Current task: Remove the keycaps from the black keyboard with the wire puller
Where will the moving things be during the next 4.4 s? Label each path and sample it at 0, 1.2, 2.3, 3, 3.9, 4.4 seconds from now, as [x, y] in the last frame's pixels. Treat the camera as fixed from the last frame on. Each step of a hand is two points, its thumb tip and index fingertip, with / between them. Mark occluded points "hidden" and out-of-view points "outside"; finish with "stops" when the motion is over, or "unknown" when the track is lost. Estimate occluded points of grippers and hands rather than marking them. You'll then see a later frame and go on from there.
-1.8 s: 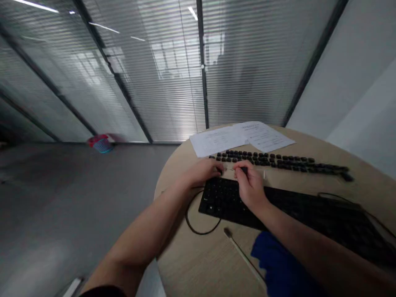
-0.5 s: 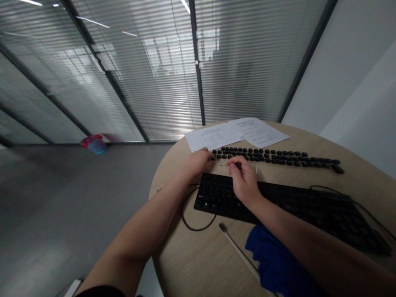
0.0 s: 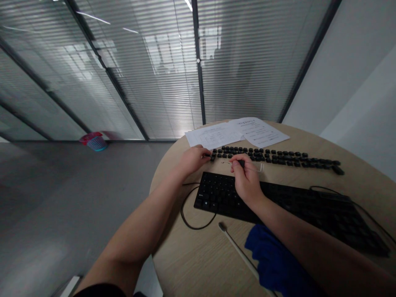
wire keycap puller: [239, 163] [224, 178] [219, 182] [217, 186] [228, 178] [235, 170]
left hand: [209, 159]/[210, 156] [214, 183]/[219, 180] [216, 184]/[216, 178] [214, 184]/[217, 178] [214, 184]/[218, 178] [214, 176]/[219, 171]
right hand: [234, 162]/[229, 162] [217, 179]/[220, 184] [212, 189]/[216, 192] [211, 193]/[214, 195] [219, 178]/[222, 184] [227, 169]/[226, 175]

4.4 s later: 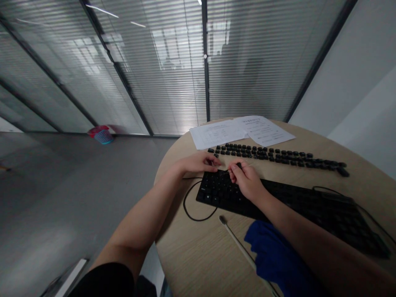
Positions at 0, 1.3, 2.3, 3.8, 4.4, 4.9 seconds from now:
wire keycap puller: [237, 167] [250, 162] [250, 161] [250, 161] [249, 161] [246, 158]
black keycap: [220, 171] [216, 161] [222, 163] [222, 161] [221, 155] [222, 156]
left hand: [216, 172]/[221, 168] [218, 165]/[220, 164] [220, 165]/[225, 164] [220, 163]/[222, 162] [219, 158]/[220, 158] [216, 156]/[216, 157]
right hand: [230, 165]/[228, 171] [244, 159]/[240, 162] [243, 159]/[238, 162] [244, 158]/[239, 163] [242, 159]/[238, 163] [239, 157]/[235, 158]

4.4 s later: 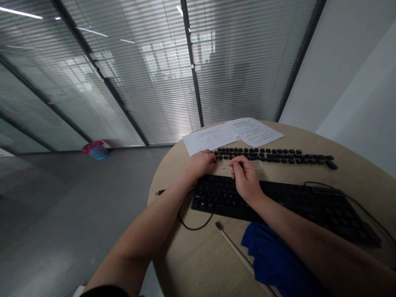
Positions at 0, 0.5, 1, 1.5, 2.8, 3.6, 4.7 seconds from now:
wire keycap puller: [239, 164] [237, 161] [230, 177] [230, 179] [236, 173] [233, 175] [248, 162]
black keycap: hidden hidden hidden hidden [220, 183] [219, 178] [220, 168]
left hand: [213, 163]/[214, 163] [210, 161]/[210, 163] [220, 176]/[221, 177] [221, 178]/[223, 178] [221, 178]/[223, 178] [219, 183]/[223, 181] [216, 171]/[225, 169]
right hand: [233, 163]/[229, 167] [229, 161]/[227, 163] [221, 177]/[226, 182] [220, 181]/[226, 186] [226, 175]/[228, 181] [228, 175]/[224, 180] [243, 159]/[241, 164]

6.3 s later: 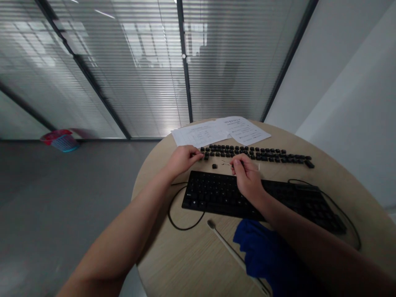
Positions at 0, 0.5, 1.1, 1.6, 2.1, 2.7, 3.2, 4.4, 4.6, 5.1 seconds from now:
wire keycap puller: [238, 163] hidden hidden hidden hidden [238, 169] [226, 175] [230, 178] [230, 179] [225, 186]
left hand: [201, 156]/[201, 158] [202, 169]/[201, 171] [200, 176]/[200, 177] [201, 177]/[201, 177] [200, 177]/[200, 177] [202, 172]/[202, 175] [209, 174]/[205, 177] [208, 178]/[207, 176] stops
right hand: [234, 160]/[230, 167] [227, 163]/[220, 164] [215, 167]/[214, 167] [213, 163]/[212, 161] [213, 161]/[213, 161] [239, 149]/[227, 164] [220, 180]/[221, 175] [223, 182]/[225, 187] [223, 184]/[225, 189] [218, 192]/[221, 194]

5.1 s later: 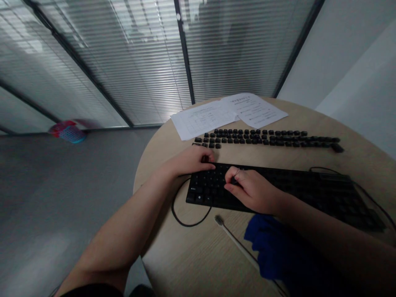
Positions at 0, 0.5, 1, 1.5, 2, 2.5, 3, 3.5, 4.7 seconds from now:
wire keycap puller: [234, 179] [237, 178] [245, 167] [242, 165] [241, 169] [242, 170] [242, 172] [249, 173] hidden
black keycap: hidden hidden [227, 176] [222, 166] [221, 172] [220, 173] [218, 170] [220, 161] [229, 147]
left hand: [214, 167]/[212, 166] [214, 167]/[212, 165] [214, 167]/[212, 165] [218, 165]/[223, 158] [220, 176]/[221, 175] [220, 178]/[220, 176] [219, 174]/[221, 172] [219, 167]/[224, 160] [205, 162]/[205, 163]
right hand: [225, 185]/[228, 187] [229, 183]/[230, 186] [239, 167]/[238, 172] [239, 164]/[233, 166] [237, 169]/[228, 171] [239, 169]/[230, 173] [240, 171]/[231, 173] [241, 169]/[229, 171] [231, 150]/[231, 147]

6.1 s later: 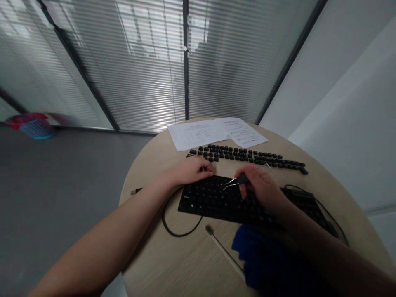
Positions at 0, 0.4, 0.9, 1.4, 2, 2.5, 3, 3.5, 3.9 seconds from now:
wire keycap puller: [243, 178] [238, 178] [240, 183] [239, 187] [236, 190] [236, 191] [244, 182] [248, 178] [245, 186]
black keycap: hidden hidden hidden hidden hidden hidden [226, 187] [225, 176] [222, 172]
left hand: [211, 175]/[211, 176] [218, 176]/[210, 178] [223, 172]/[213, 177] [224, 174]/[213, 178] [225, 175]/[213, 178] [225, 175]/[213, 178] [223, 173]/[215, 177] [224, 179]/[226, 178] [220, 177]/[221, 175]
right hand: [241, 166]/[235, 178] [231, 177]/[230, 181] [230, 186]/[230, 190] [230, 191]/[231, 194] [225, 195]/[228, 199] [225, 196]/[227, 198] [237, 180]/[236, 186] [245, 176]/[238, 178] [242, 186]/[232, 188]

